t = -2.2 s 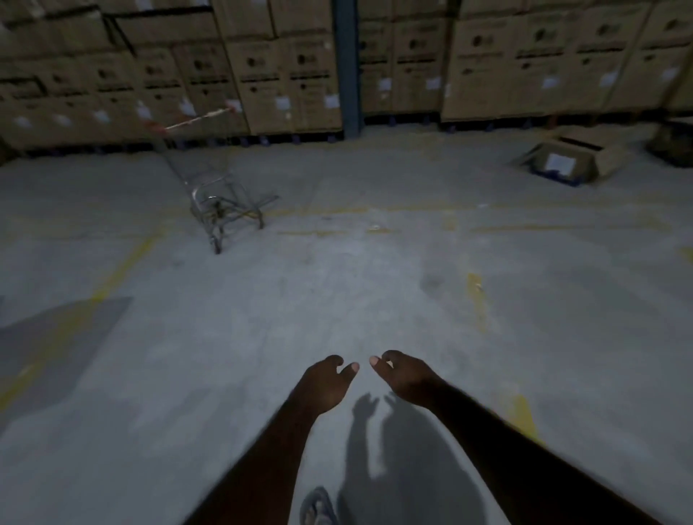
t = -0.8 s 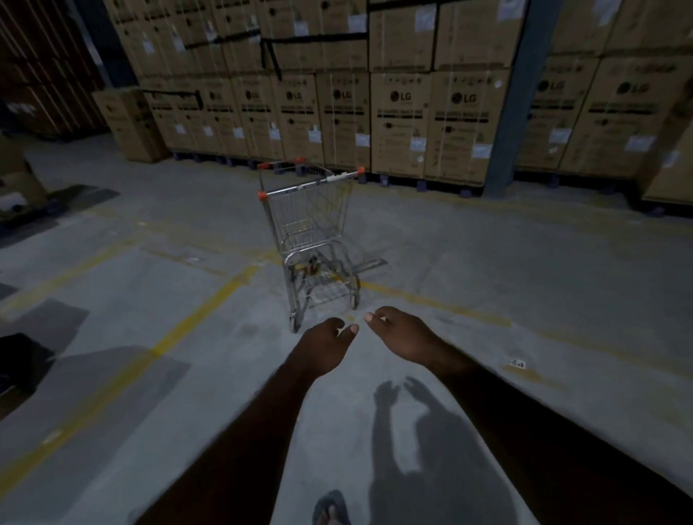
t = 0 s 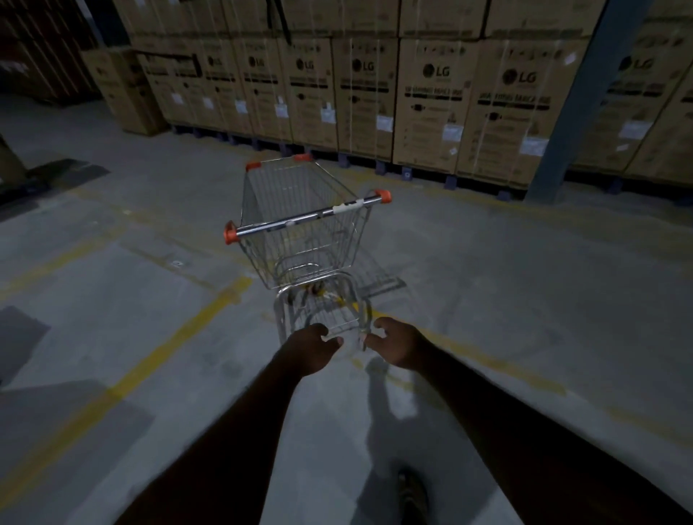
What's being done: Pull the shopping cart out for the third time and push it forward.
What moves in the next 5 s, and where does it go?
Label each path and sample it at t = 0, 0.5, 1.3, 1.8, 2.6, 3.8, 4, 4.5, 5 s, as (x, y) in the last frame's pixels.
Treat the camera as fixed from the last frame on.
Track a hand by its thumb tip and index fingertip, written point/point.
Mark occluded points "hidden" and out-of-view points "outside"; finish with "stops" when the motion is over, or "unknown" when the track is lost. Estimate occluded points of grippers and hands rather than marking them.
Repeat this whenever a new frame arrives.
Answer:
wire shopping cart with red corners: (309, 244) (309, 244) (295, 244) (272, 248) (212, 292) (53, 473) outside outside outside
left hand: (342, 335)/(324, 331) (322, 235)/(312, 235) (288, 209)/(273, 234) (290, 209)/(279, 236) (266, 241)/(263, 274) (146, 379)/(171, 430) (104, 424)/(139, 479) outside outside
right hand: (362, 339)/(375, 339) (346, 229)/(347, 222) (307, 209)/(322, 218) (305, 202)/(327, 213) (276, 231)/(291, 239) (152, 357)/(175, 341) (113, 392)/(134, 381) outside outside

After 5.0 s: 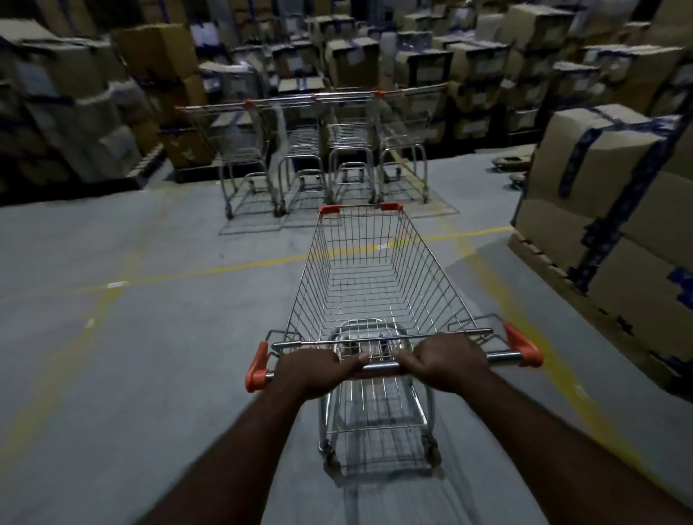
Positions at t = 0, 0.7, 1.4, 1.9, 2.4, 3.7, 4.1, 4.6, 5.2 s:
wire shopping cart with red corners: (370, 312) (300, 244) (244, 195) (220, 168) (187, 153) (128, 126) (117, 119) (114, 116) (112, 112)
left hand: (371, 353)/(341, 377) (298, 268)/(281, 303) (243, 211)/(232, 242) (217, 181)/(204, 195) (184, 161)/(175, 174) (123, 132)/(118, 143) (110, 126)/(108, 132) (101, 123)/(101, 132) (119, 113)/(120, 119)
right hand: (392, 350)/(421, 365) (315, 268)/(343, 280) (256, 208)/(282, 222) (229, 177)/(249, 189) (195, 159)/(214, 171) (132, 130)/(152, 141) (121, 124)/(138, 135) (117, 119)/(129, 123) (121, 108)/(126, 114)

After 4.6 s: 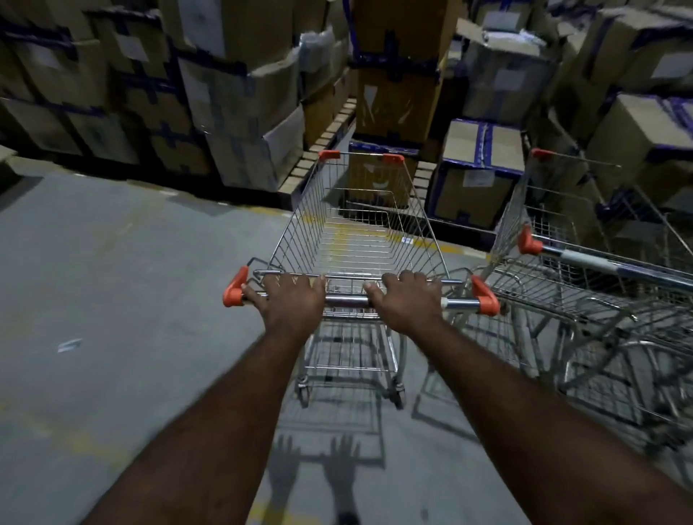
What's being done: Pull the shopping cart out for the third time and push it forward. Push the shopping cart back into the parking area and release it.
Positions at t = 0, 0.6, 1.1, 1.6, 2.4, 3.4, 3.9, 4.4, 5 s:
wire shopping cart with red corners: (357, 254) (362, 260) (337, 276) (337, 276) hidden hidden hidden hidden hidden
left hand: (318, 282)/(304, 290) (386, 268)/(373, 270) (536, 431)/(521, 408) outside outside outside outside outside outside
right hand: (368, 283)/(386, 279) (404, 271)/(405, 276) (568, 418)/(564, 437) outside outside outside outside outside outside

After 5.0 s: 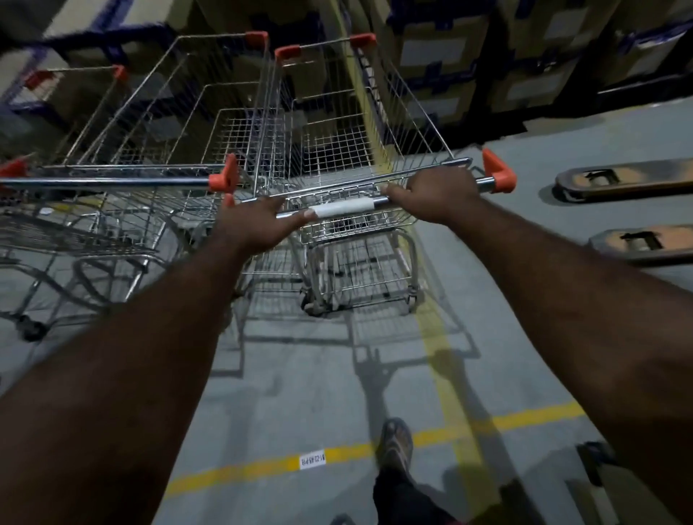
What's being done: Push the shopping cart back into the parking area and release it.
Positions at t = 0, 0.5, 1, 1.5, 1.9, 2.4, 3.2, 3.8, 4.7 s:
wire shopping cart with white handle label: (349, 179) (349, 190) (350, 208) (356, 234) (357, 254) (350, 279) (364, 324) (368, 340) (370, 351)
left hand: (312, 211)/(282, 197) (302, 253)/(274, 232) (297, 310)/(268, 282) (302, 394)/(268, 342) (307, 468)/(265, 390) outside/(273, 465) outside outside outside
right hand: (381, 189)/(420, 204) (377, 241)/(424, 241) (382, 298)/(443, 292) (399, 381)/(465, 361) (415, 458)/(483, 430) outside/(514, 499) outside outside outside

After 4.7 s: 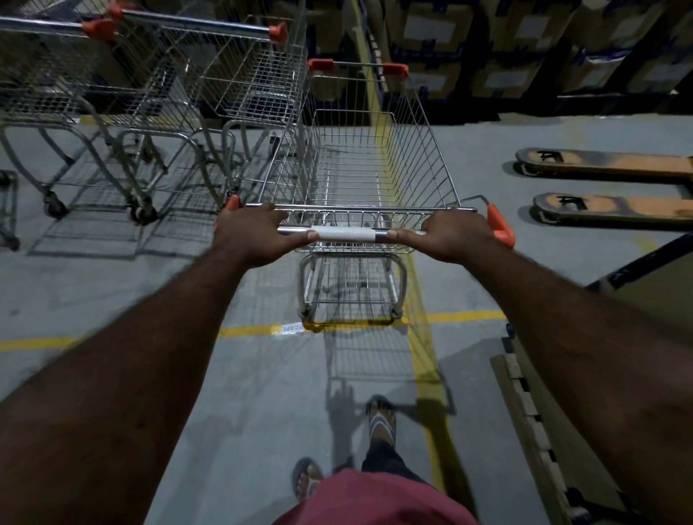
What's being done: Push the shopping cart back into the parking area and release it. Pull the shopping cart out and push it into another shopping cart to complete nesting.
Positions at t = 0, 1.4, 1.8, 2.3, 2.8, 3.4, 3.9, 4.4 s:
wire shopping cart with white handle label: (355, 198) (355, 201) (356, 202) (348, 153) stops
left hand: (316, 233)/(285, 217) (317, 239)/(286, 223) (316, 239)/(285, 223) (339, 211)/(313, 192) (243, 126)/(226, 112) (99, 40)/(93, 25) (117, 13)/(113, 2) (135, 43)/(138, 21)
right hand: (389, 239)/(439, 251) (391, 242)/(438, 253) (388, 239)/(436, 255) (356, 202)/(380, 209) (256, 130)/(283, 134) (95, 40)/(133, 34) (137, 13)/(168, 14) (184, 24)/(205, 24)

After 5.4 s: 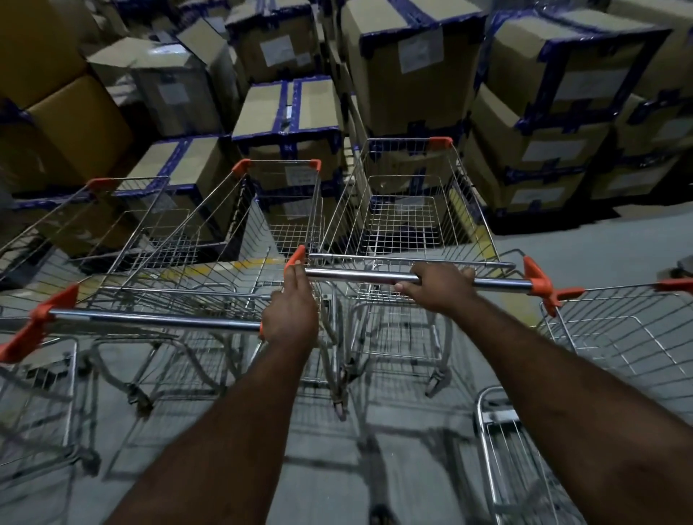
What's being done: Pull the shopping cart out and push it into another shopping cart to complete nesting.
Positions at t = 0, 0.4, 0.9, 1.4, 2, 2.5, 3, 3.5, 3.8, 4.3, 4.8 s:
wire shopping cart with plain chrome handle: (409, 260) (413, 253) (404, 261) (400, 273) (389, 294) (392, 330) (403, 359) (422, 422) (433, 470) outside outside
left hand: (297, 307)/(292, 260) (271, 300)/(271, 268) (321, 301)/(326, 248) (353, 306)/(342, 307) (334, 346)/(316, 349) (333, 402)/(312, 401) (331, 470)/(312, 447) outside outside outside outside
right hand: (395, 283)/(413, 280) (404, 274)/(420, 266) (393, 291)/(414, 285) (404, 314)/(422, 298) (384, 355)/(407, 338) (396, 431)/(443, 429) (434, 503)/(479, 469) outside outside outside outside

